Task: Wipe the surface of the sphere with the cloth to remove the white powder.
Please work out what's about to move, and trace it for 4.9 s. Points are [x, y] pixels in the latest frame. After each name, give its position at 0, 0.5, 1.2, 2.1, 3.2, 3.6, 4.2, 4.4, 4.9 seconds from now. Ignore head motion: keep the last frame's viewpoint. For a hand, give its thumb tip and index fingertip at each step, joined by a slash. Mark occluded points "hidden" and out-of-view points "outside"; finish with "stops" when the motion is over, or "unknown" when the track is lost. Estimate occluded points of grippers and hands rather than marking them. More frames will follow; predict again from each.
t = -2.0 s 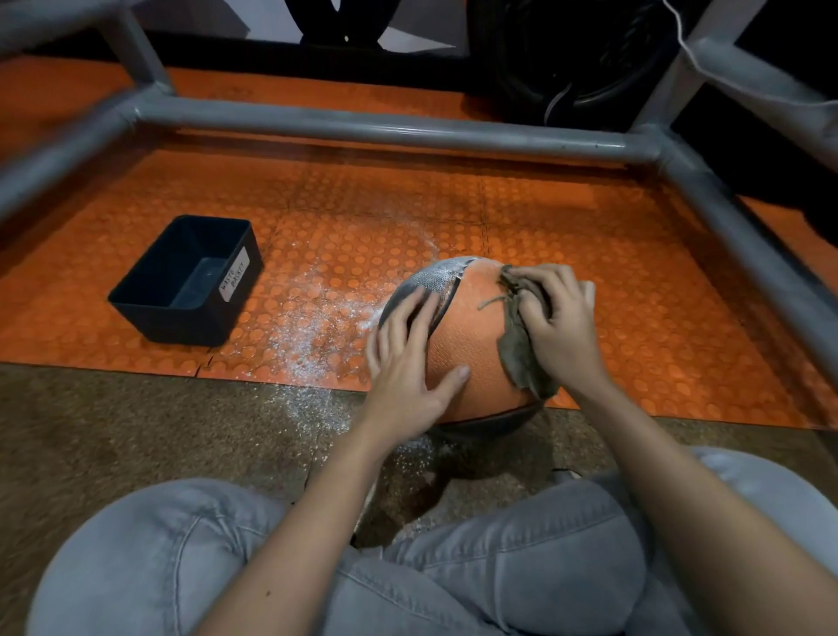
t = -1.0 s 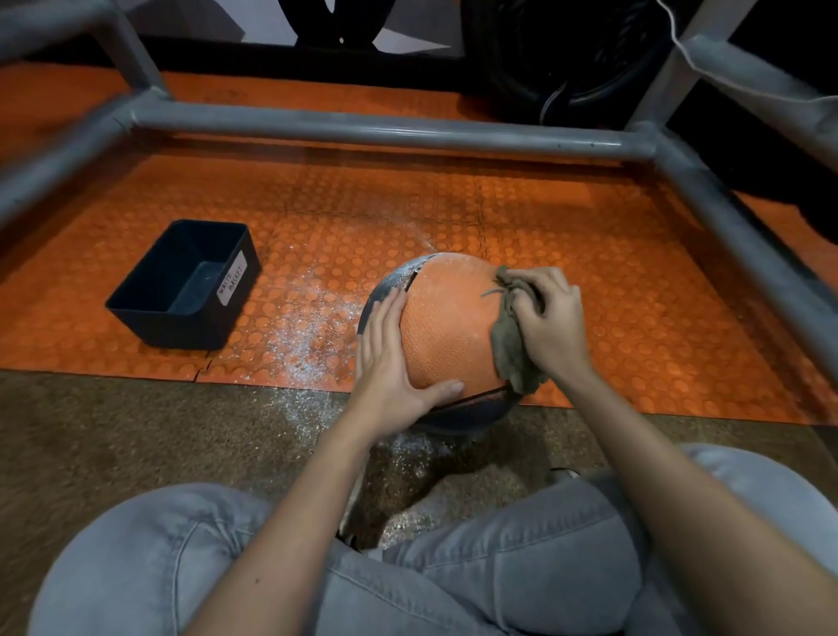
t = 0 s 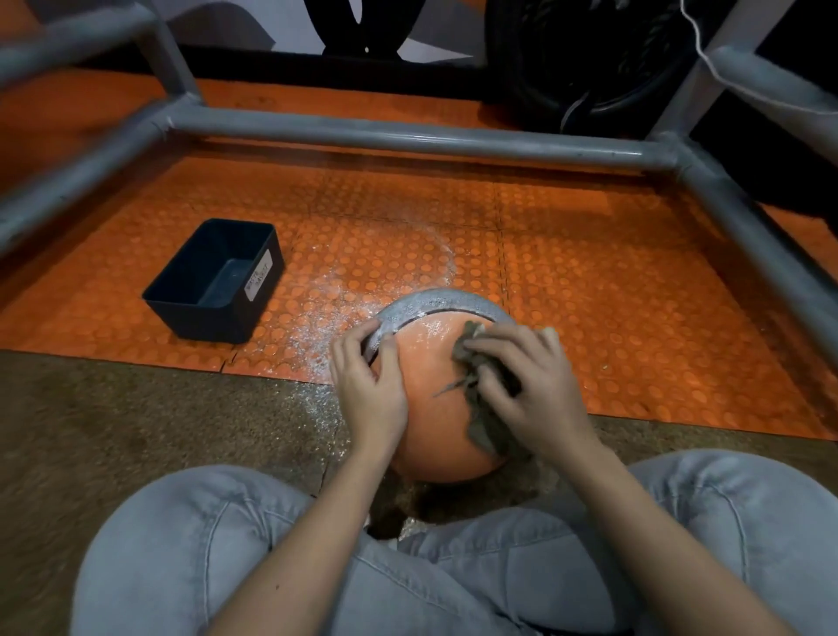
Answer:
orange and gray medicine ball: [443, 386] [457, 382] [461, 387] [467, 387] [471, 388] stops
olive green cloth: [487, 393] [530, 373] [499, 391] [544, 365] [521, 412] [525, 411] [553, 361] stops
left hand: [386, 336]/[382, 321] [422, 344]/[405, 324] [456, 345]/[442, 307] [465, 348]/[448, 308] [509, 394]/[461, 303] [503, 395]/[456, 304] [525, 391]/[465, 302] stops
right hand: [479, 357]/[465, 340] [507, 317]/[487, 305] [469, 351]/[460, 352] [513, 304]/[502, 303] [487, 367]/[478, 369] [495, 360]/[487, 361] [522, 306]/[514, 300] [525, 313]/[522, 300] [534, 303]/[525, 308]

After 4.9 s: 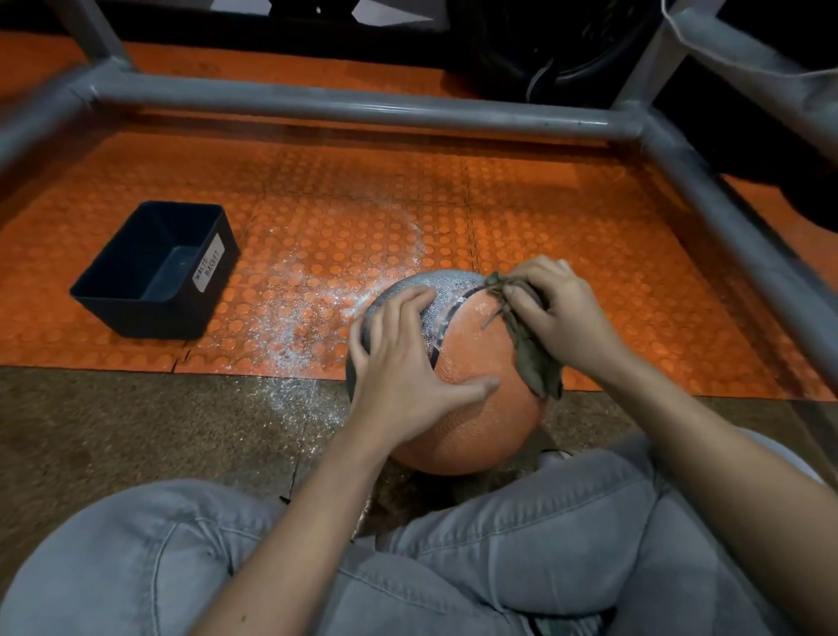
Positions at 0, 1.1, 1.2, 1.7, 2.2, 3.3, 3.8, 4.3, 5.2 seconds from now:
olive green cloth: [530, 342] [500, 377] [533, 346] [530, 340] [532, 343] [510, 354] [480, 367] [466, 369] [488, 360]
left hand: [502, 380]/[437, 283] [495, 385]/[432, 287] [506, 381]/[434, 284] [501, 376]/[432, 282] [501, 381]/[428, 285] [487, 399]/[448, 278] [462, 395]/[425, 274] [467, 403]/[432, 279] [475, 404]/[432, 279]
right hand: [507, 283]/[498, 287] [472, 334]/[460, 330] [497, 294]/[487, 292] [505, 281]/[493, 278] [513, 280]/[502, 276] [487, 283]/[475, 277] [452, 304]/[442, 302] [432, 322]/[421, 317] [450, 293]/[441, 289]

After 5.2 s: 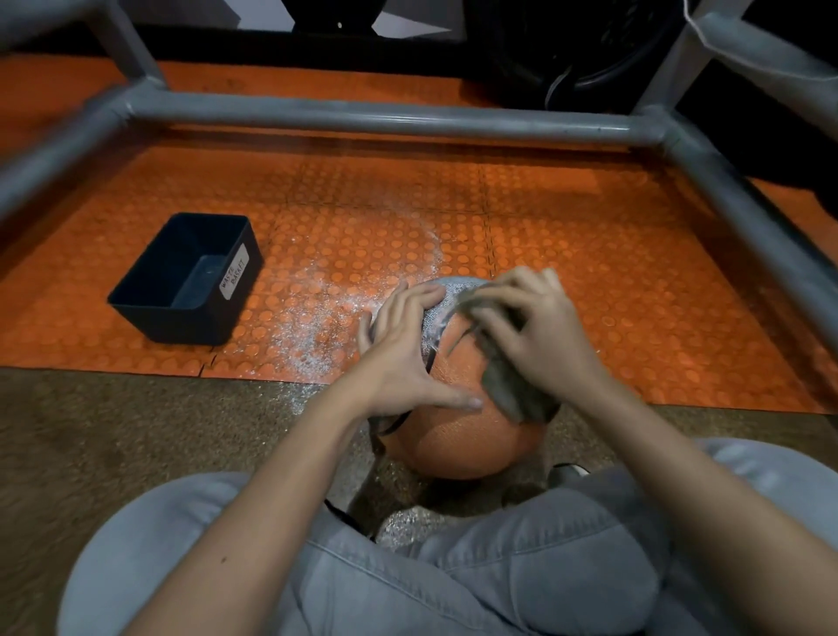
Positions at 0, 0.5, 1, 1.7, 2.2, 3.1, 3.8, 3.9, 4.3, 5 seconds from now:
orange and gray medicine ball: [458, 378] [460, 375] [460, 372] [432, 362] [425, 361] [411, 362] [422, 371] [431, 373] stops
olive green cloth: [507, 370] [529, 349] [528, 347] [480, 373] [506, 357] [494, 353] [479, 361] [468, 361] [474, 354] [428, 334]
left hand: [493, 415]/[451, 288] [489, 402]/[448, 284] [494, 396]/[449, 280] [405, 317]/[352, 236] [416, 286]/[420, 275] [396, 281]/[391, 265] [414, 292]/[420, 281] [411, 286]/[439, 289] [428, 323]/[423, 333] [464, 342]/[450, 301]
right hand: [469, 303]/[459, 299] [499, 278]/[491, 274] [497, 279]/[488, 277] [476, 321]/[469, 312] [510, 300]/[502, 295] [496, 296]/[484, 297] [481, 285]/[464, 287] [479, 282]/[451, 275] [527, 303]/[497, 284] [491, 336]/[474, 295]

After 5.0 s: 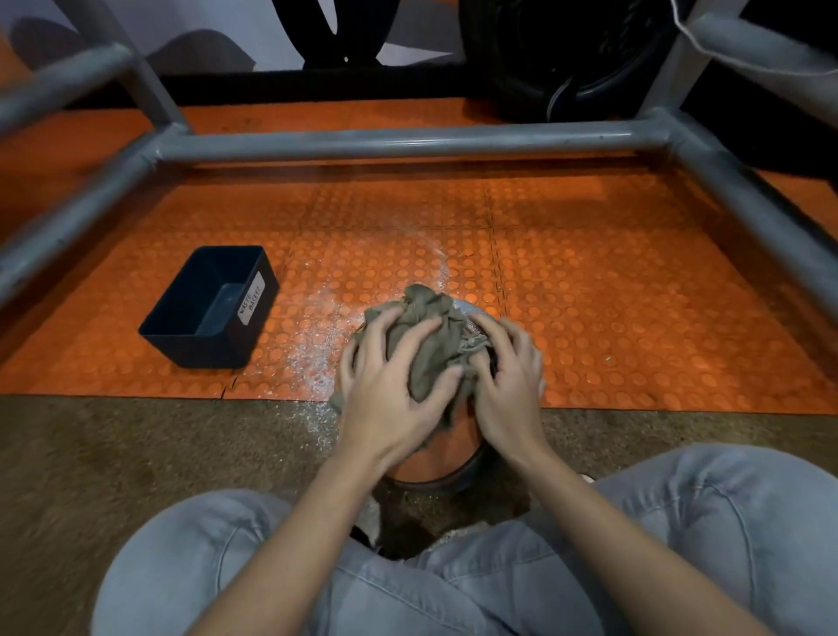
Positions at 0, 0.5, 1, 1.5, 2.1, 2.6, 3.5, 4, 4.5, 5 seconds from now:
orange and gray medicine ball: [431, 392] [428, 387] [428, 385] [432, 384] [450, 361] [445, 365] [483, 359] [488, 361] stops
olive green cloth: [422, 351] [414, 359] [430, 350] [341, 383] [375, 351] [380, 356] [415, 342] [451, 341] stops
left hand: [454, 358]/[443, 319] [419, 341]/[432, 314] [442, 347]/[453, 325] [332, 333]/[365, 357] [356, 323]/[370, 314] [360, 323]/[362, 313] [402, 300]/[408, 290] [456, 286]/[461, 279] stops
right hand: [483, 351]/[469, 311] [477, 336]/[468, 306] [481, 330]/[469, 304] [521, 331]/[500, 342] [519, 315]/[525, 297] [481, 317]/[498, 283] [499, 286]/[482, 267] [492, 275]/[475, 263] [492, 268]/[473, 260] [500, 269]/[479, 262]

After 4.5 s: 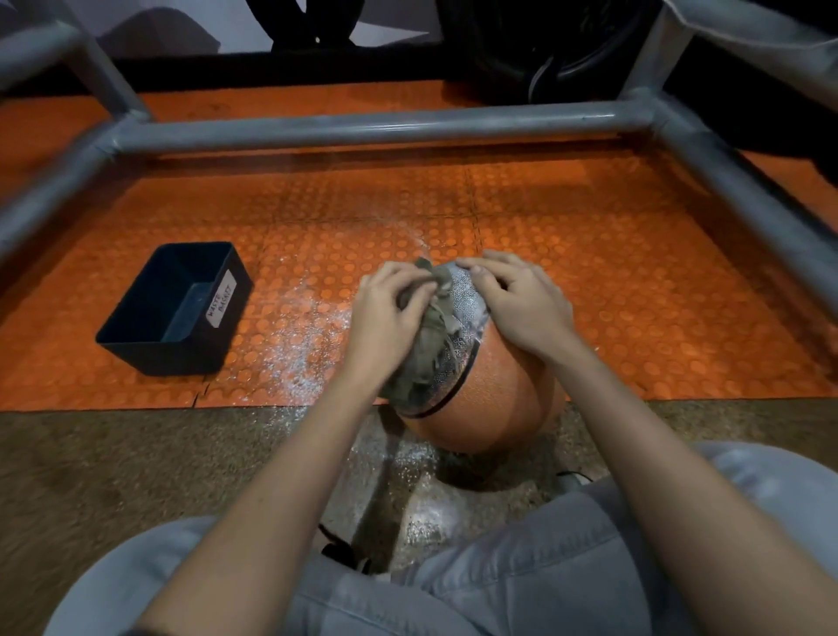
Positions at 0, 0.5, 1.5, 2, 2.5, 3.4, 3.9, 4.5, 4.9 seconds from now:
orange and gray medicine ball: [477, 358] [478, 358] [460, 344] stops
olive green cloth: [426, 341] [428, 337] [431, 350] [418, 370] [425, 372] [425, 356] [427, 369] [419, 381] [431, 343]
left hand: [433, 280]/[436, 273] [439, 284]/[439, 275] [439, 306]/[444, 299] [436, 330]/[440, 320] [442, 331]/[443, 322] [436, 314]/[441, 300] [428, 318]/[431, 307] [432, 340]/[431, 329] [440, 297]/[439, 289]

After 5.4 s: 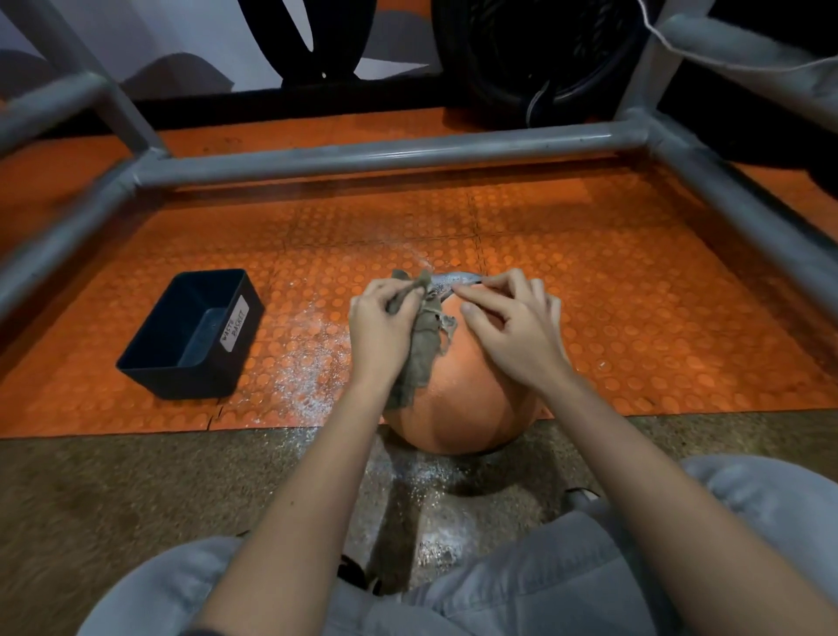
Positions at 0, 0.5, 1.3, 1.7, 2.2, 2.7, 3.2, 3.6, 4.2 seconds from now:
orange and gray medicine ball: [461, 363] [461, 361] [458, 362] [462, 358] [465, 358] [463, 359] [463, 381] stops
olive green cloth: [418, 338] [437, 359] [461, 394] [420, 370] [435, 368] [450, 378] [412, 371] [394, 382] [387, 380]
left hand: [418, 283]/[418, 279] [446, 314]/[446, 306] [468, 374]/[470, 358] [414, 324]/[414, 313] [437, 324]/[436, 320] [455, 341]/[458, 336] [412, 312]/[418, 313] [388, 324]/[393, 324] [385, 321]/[392, 328]
right hand: [463, 299]/[448, 282] [466, 289]/[448, 273] [475, 287]/[453, 272] [480, 285]/[460, 267] [485, 286]/[466, 268] [490, 286]/[472, 269] [473, 309]/[459, 284] [480, 313]/[457, 292] [468, 320]/[451, 294]

